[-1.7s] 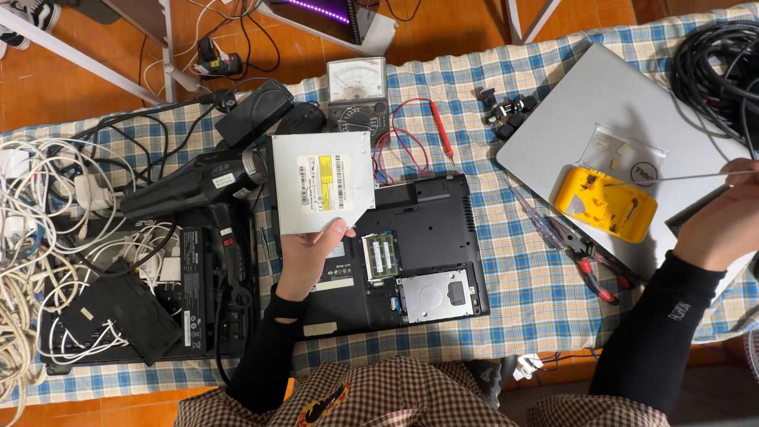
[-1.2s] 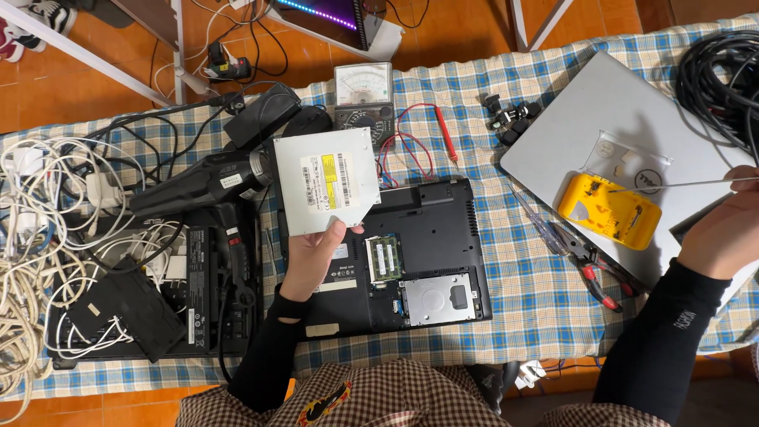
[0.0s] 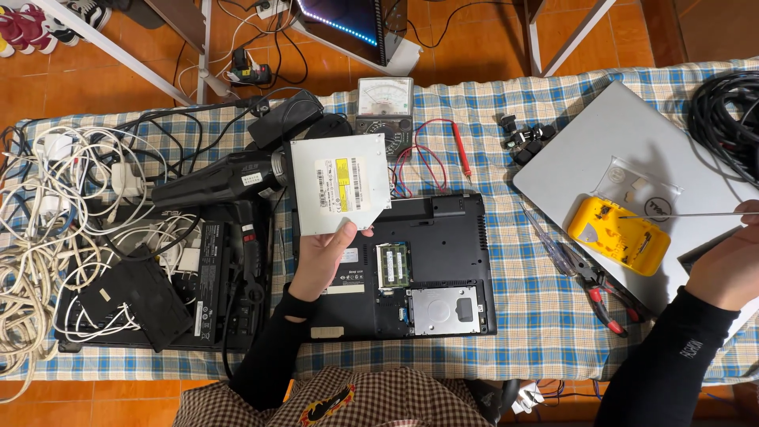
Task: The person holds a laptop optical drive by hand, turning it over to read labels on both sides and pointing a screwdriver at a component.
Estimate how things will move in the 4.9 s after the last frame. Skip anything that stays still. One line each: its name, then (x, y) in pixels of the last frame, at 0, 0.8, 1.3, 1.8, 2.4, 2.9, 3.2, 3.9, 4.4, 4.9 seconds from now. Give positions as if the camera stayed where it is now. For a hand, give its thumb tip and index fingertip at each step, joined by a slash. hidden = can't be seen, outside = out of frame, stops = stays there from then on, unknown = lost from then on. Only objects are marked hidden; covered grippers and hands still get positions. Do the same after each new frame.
silver laptop optical drive with yellow label: (339, 184) (337, 179) (334, 177) (330, 198) (323, 251) (335, 242) stops
long screwdriver with yellow and red handle: (728, 215) (728, 221) (725, 212) (731, 210) (731, 218) (728, 217) (735, 212) outside outside (743, 220)
left hand: (352, 225)/(360, 210) (354, 228)/(360, 209) (351, 219)/(359, 203) (344, 244)/(351, 224) (330, 291)/(324, 259) (337, 284)/(334, 255) (341, 284)/(338, 257) (336, 279)/(324, 243) (341, 274)/(335, 259) (342, 277)/(348, 272)
right hand: outside/(738, 237) outside/(740, 239) outside/(750, 228) outside outside outside/(758, 234) outside outside outside outside

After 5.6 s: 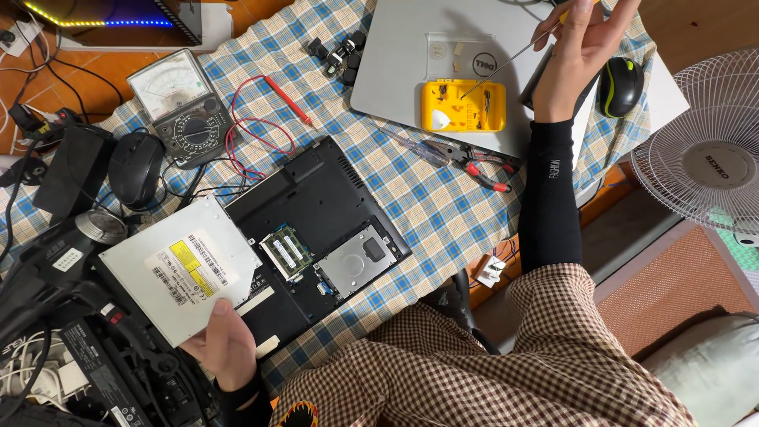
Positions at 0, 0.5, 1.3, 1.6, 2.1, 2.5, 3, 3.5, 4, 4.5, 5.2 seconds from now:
silver laptop optical drive with yellow label: (181, 269) (180, 269) (194, 198) (202, 199) (200, 199) (205, 197) (208, 199) (209, 200) (212, 194) (202, 195) (194, 200)
long screwdriver with yellow and red handle: (529, 45) (532, 44) (494, 0) (370, 98) (339, 131) (328, 146) (329, 150) (330, 150) (329, 154) (321, 157) (319, 162)
left hand: (222, 303)/(224, 298) (223, 302)/(226, 298) (230, 246)/(234, 209) (235, 250)/(247, 212) (233, 251)/(248, 215) (238, 249)/(254, 221) (242, 250)/(244, 209) (240, 251)/(242, 209) (236, 243)/(253, 211) (228, 241)/(244, 209) (217, 247)/(236, 210)
right hand: (582, 2)/outside outside outside (406, 52)/(414, 19) (367, 98)/(371, 56) (351, 114)/(355, 79) (348, 118)/(353, 86) (349, 120)/(355, 86) (350, 126)/(359, 92) (345, 135)/(357, 109) (344, 139)/(359, 115)

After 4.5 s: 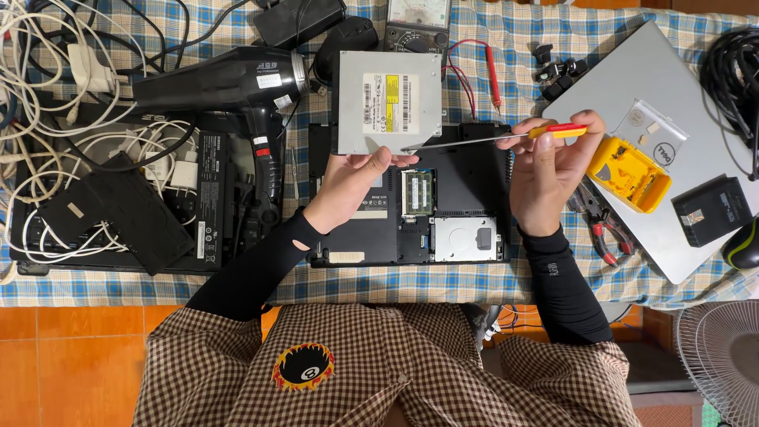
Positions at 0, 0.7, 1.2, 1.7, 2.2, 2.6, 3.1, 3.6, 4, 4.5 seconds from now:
long screwdriver with yellow and red handle: (503, 138) (499, 140) (500, 141) (500, 140) (500, 140) (500, 141) (498, 142) stops
right hand: (545, 134)/(568, 120) (544, 136)/(568, 126) (545, 137)/(568, 128) (544, 138)/(566, 129) (544, 140)/(566, 131) (543, 143)/(566, 134) (541, 143)/(563, 135) (535, 143)/(553, 135) stops

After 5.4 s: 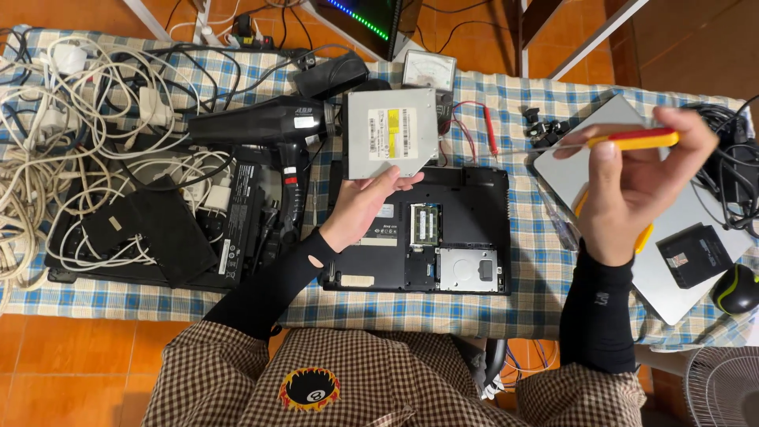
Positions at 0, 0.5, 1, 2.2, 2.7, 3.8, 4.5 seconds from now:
long screwdriver with yellow and red handle: (584, 145) (581, 124) (573, 124) (581, 120) (590, 165) (563, 134) (562, 130)
left hand: (391, 171)/(408, 166) (382, 167)/(404, 155) (384, 168)/(406, 153) (391, 171)/(413, 161) (395, 170)/(419, 154) (399, 167)/(411, 156) (399, 169)/(411, 156)
right hand: (605, 142)/(663, 118) (603, 126)/(668, 96) (595, 126)/(657, 94) (604, 121)/(670, 95) (614, 163)/(684, 141) (580, 135)/(645, 101) (577, 126)/(638, 100)

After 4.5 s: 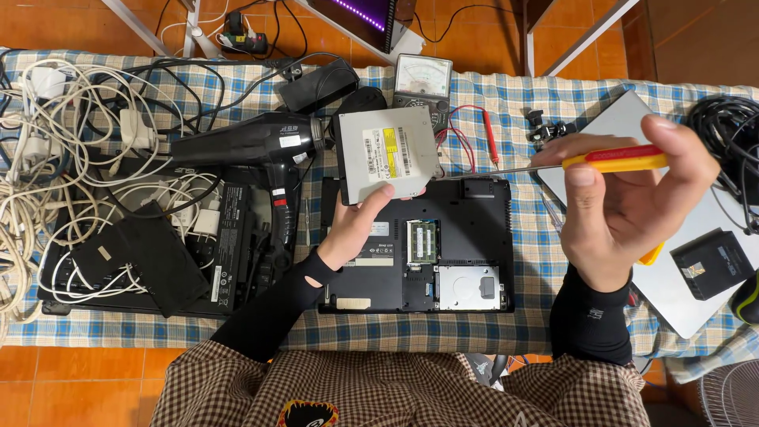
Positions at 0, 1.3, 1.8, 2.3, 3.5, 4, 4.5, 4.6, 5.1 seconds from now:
long screwdriver with yellow and red handle: (557, 166) (512, 173) (508, 175) (510, 174) (501, 179) (502, 174) (506, 168) stops
right hand: (574, 162)/(642, 138) (524, 176)/(574, 143) (522, 178)/(568, 143) (524, 177)/(569, 142) (513, 170)/(560, 141) (512, 167)/(565, 129) (515, 159)/(570, 126) (512, 159)/(571, 124) (517, 157)/(567, 113)

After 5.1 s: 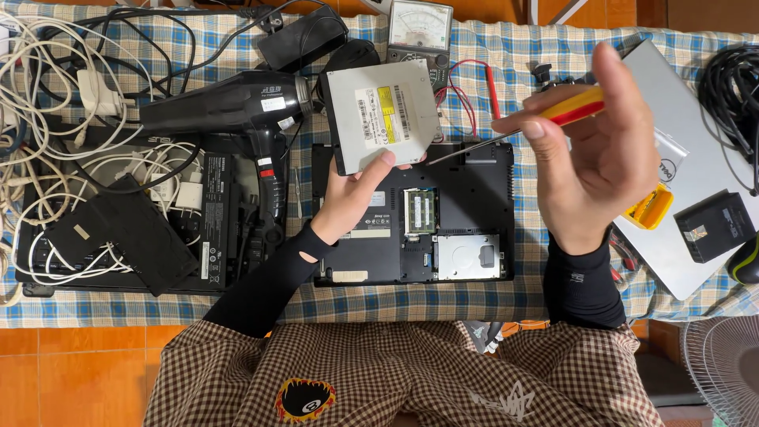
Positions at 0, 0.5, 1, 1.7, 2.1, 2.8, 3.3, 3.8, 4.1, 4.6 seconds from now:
silver laptop optical drive with yellow label: (381, 115) (321, 90) (310, 78) (331, 87) (326, 86) (331, 87) (333, 89) stops
long screwdriver with yellow and red handle: (522, 130) (563, 92) (494, 129) (469, 136) (468, 138) (466, 141) stops
left hand: (389, 158)/(397, 139) (340, 127)/(351, 101) (329, 115)/(340, 89) (344, 128)/(350, 107) (340, 126)/(337, 94) (339, 129)/(336, 98) (341, 130)/(337, 99) (342, 131)/(342, 103) (342, 131)/(341, 104) (342, 133)/(347, 108)
right hand: (530, 113)/(597, 58) (566, 84)/(609, 68) (530, 116)/(540, 105) (510, 123)/(505, 120) (511, 124)/(506, 122) (505, 126)/(504, 123) stops

